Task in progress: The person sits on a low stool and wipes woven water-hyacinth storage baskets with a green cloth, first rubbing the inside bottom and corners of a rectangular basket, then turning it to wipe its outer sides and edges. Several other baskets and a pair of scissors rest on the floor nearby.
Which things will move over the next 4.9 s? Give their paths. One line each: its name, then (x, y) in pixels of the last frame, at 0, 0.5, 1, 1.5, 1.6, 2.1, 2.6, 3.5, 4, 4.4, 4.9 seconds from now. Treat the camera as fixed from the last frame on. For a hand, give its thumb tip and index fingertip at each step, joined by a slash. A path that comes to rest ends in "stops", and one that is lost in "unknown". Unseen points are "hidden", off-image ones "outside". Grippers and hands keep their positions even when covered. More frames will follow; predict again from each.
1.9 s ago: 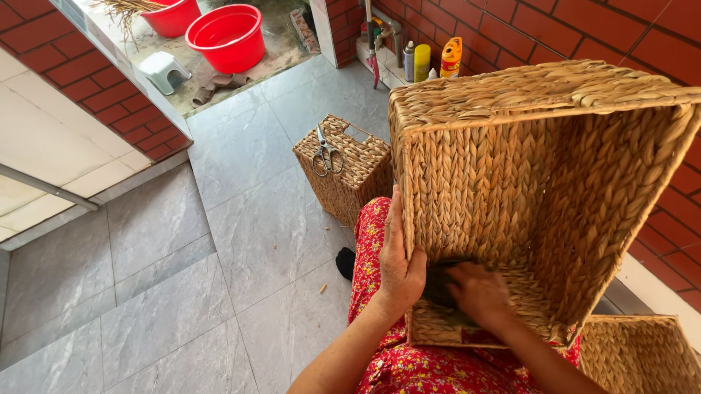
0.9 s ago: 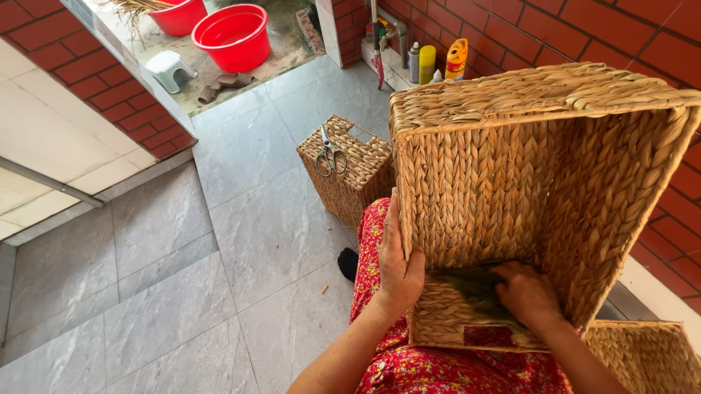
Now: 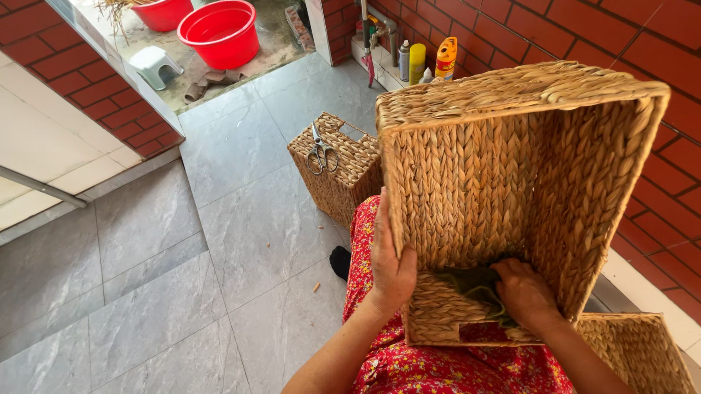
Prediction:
large rectangular woven basket: (509, 202) (506, 200) (508, 201) (499, 201) (498, 202) (498, 202) (481, 203) (493, 241) (490, 252) (499, 255) (495, 247)
green cloth: (480, 289) (428, 278) (482, 288) (422, 279) (432, 279) (449, 269) (418, 275) (546, 246) (396, 209) (536, 228) (399, 208)
left hand: (405, 243)/(381, 195) (401, 239)/(380, 189) (407, 241)/(381, 194) (400, 242)/(375, 195) (398, 247)/(375, 198) (399, 242)/(375, 195) (449, 152)/(471, 100) (369, 206)/(356, 162) (359, 251)/(345, 210) (361, 264)/(352, 216) (358, 255)/(345, 215)
right hand: (492, 286)/(487, 267) (411, 290)/(413, 277) (496, 283)/(493, 263) (412, 298)/(411, 280) (433, 307)/(426, 282) (447, 296)/(437, 275) (424, 302)/(414, 284) (561, 217)/(579, 192) (393, 239)/(378, 220) (537, 233)/(544, 204) (378, 243)/(374, 208)

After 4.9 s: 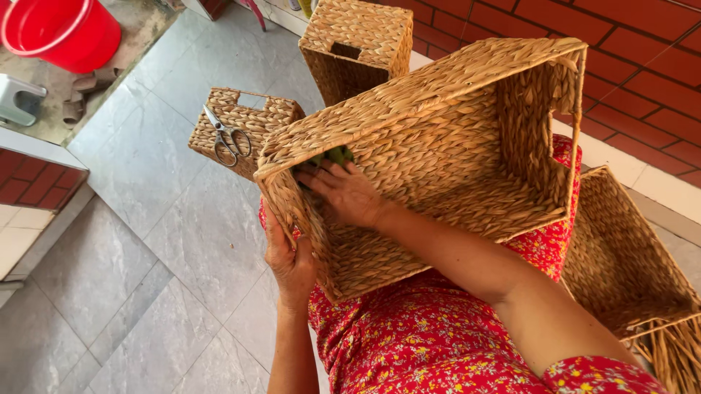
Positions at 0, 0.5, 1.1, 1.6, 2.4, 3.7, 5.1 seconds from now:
large rectangular woven basket: (427, 167) (431, 169) (424, 166) (427, 166) (422, 171) (441, 166) (446, 161)
green cloth: (326, 162) (465, 111) (365, 191) (451, 168) (448, 137) (422, 144) (347, 182)
left hand: (300, 230)/(266, 198) (308, 229)/(274, 193) (301, 233)/(269, 196) (308, 228)/(274, 191) (311, 227)/(274, 195) (318, 234)/(285, 196) (320, 223)/(285, 186)
right hand: (321, 205)/(300, 173) (467, 126)/(471, 93) (389, 202)/(374, 194) (449, 191)/(447, 167) (463, 134)/(470, 112) (389, 148)/(379, 124) (369, 193)/(347, 184)

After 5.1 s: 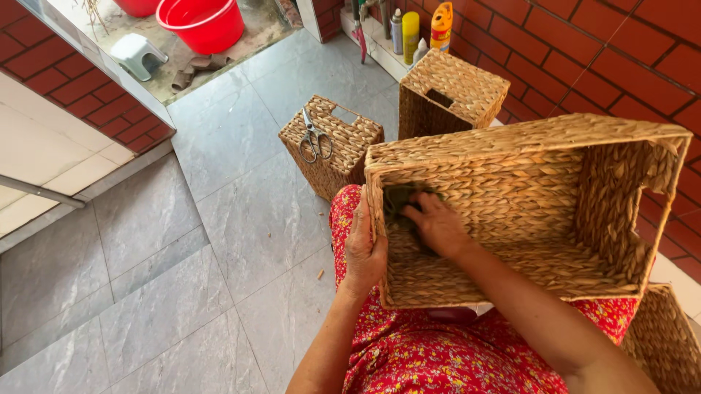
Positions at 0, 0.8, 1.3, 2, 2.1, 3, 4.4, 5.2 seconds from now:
large rectangular woven basket: (517, 213) (514, 216) (519, 216) (507, 217) (507, 217) (496, 228) (494, 227) (508, 227)
green cloth: (405, 208) (469, 208) (428, 239) (511, 230) (511, 230) (502, 239) (491, 237) (514, 239)
left hand: (377, 232)/(362, 189) (378, 231)/(365, 187) (380, 230)/(363, 189) (375, 228)/(357, 190) (375, 230)/(356, 191) (367, 240)/(349, 201) (371, 229)/(358, 189) (376, 233)/(362, 191)
right hand: (423, 224)/(405, 210) (465, 234)/(472, 206) (457, 251)/(437, 243) (545, 238)/(538, 220) (544, 238)/(536, 220) (525, 254)/(526, 233) (489, 257)/(494, 229) (536, 238)/(541, 215)

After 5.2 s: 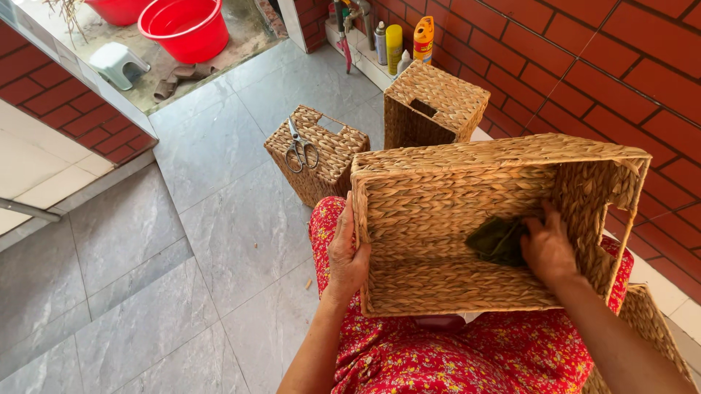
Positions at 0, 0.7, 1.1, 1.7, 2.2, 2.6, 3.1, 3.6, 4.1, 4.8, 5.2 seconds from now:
large rectangular woven basket: (491, 227) (487, 228) (488, 228) (480, 232) (470, 232) (467, 231) (469, 232) (468, 232) (475, 231) (478, 231) (470, 230)
green cloth: (498, 241) (483, 233) (398, 249) (521, 213) (506, 210) (504, 210) (504, 210) (504, 210) (505, 211) (495, 207) (408, 218)
left hand: (363, 237)/(349, 194) (361, 241)/(349, 194) (360, 238)/(343, 199) (356, 260)/(336, 218) (352, 261)/(331, 216) (349, 262)/(327, 219) (350, 263)/(329, 218) (350, 261)/(328, 218) (350, 261)/(330, 218) (353, 263)/(336, 220) (349, 263)/(329, 220)
right hand: (520, 239)/(523, 217) (489, 245)/(503, 223) (381, 262)/(374, 240) (529, 204)/(559, 196) (507, 211)/(543, 186) (505, 211)/(540, 187) (505, 211)/(542, 187) (505, 211)/(542, 186) (505, 213)/(542, 187) (497, 214)/(522, 182) (380, 235)/(367, 211)

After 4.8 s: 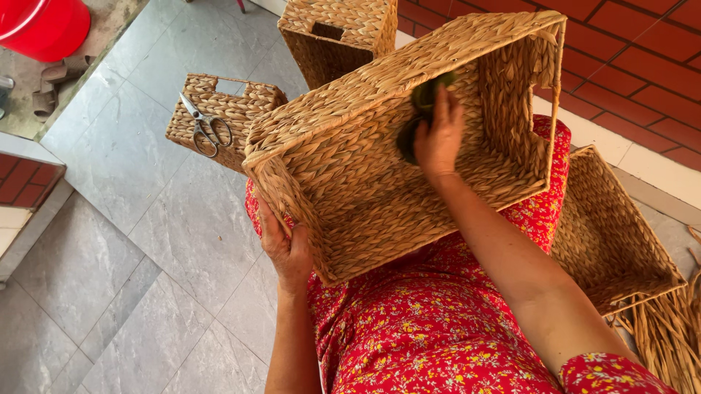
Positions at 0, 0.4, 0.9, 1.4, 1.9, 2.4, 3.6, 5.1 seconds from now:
large rectangular woven basket: (407, 148) (400, 149) (408, 149) (405, 141) (407, 149) (397, 151) (371, 153) (624, 252)
green cloth: (424, 115) (340, 156) (434, 94) (320, 150) (429, 121) (356, 209) (506, 178) outside
left hand: (295, 223)/(258, 188) (291, 225)/(252, 190) (302, 220)/(264, 183) (293, 232)/(257, 190) (296, 231)/(256, 191) (294, 230)/(254, 193) (279, 234)/(228, 202) (505, 305)/(506, 258)
right hand: (429, 121)/(441, 79) (320, 184)/(295, 165) (455, 95)/(444, 64) (320, 171)/(293, 157) (448, 129)/(439, 98) (357, 221)/(343, 217) (517, 174)/(528, 124) outside

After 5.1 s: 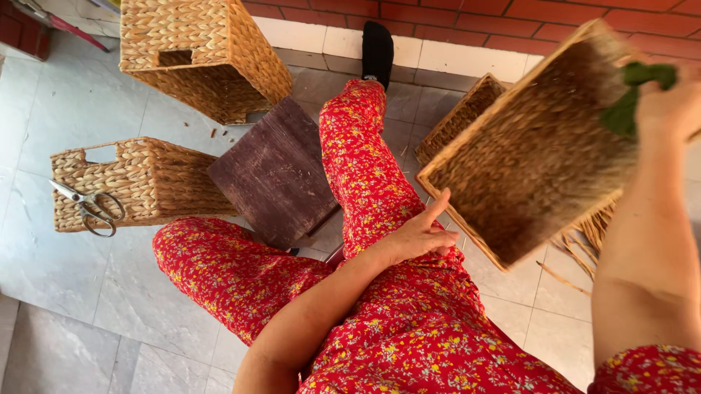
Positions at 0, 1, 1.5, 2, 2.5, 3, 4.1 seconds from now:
large rectangular woven basket: (542, 148) (533, 163) stops
green cloth: (633, 96) (327, 163) (327, 176) (325, 185) (325, 189) (333, 187) (346, 186)
metal scissors: (89, 205) (89, 205) (101, 212) (109, 217) (129, 143) (199, 32) (196, 50)
small woven basket: (137, 184) (137, 184) (137, 184) (137, 184) (137, 184) (137, 184) (129, 200)
left hand: (451, 240)/(443, 195) (160, 204)/(134, 194) (148, 204)/(121, 220) (148, 213)/(132, 233) (157, 164)/(156, 161) (240, 48)/(215, 50) (150, 170)/(131, 139)
right hand: (645, 78)/(666, 56) (320, 148)/(313, 129) (319, 167)/(312, 151) (322, 180)/(315, 163) (322, 184)/(316, 166) (330, 182)/(325, 163) (343, 178)/(341, 163)

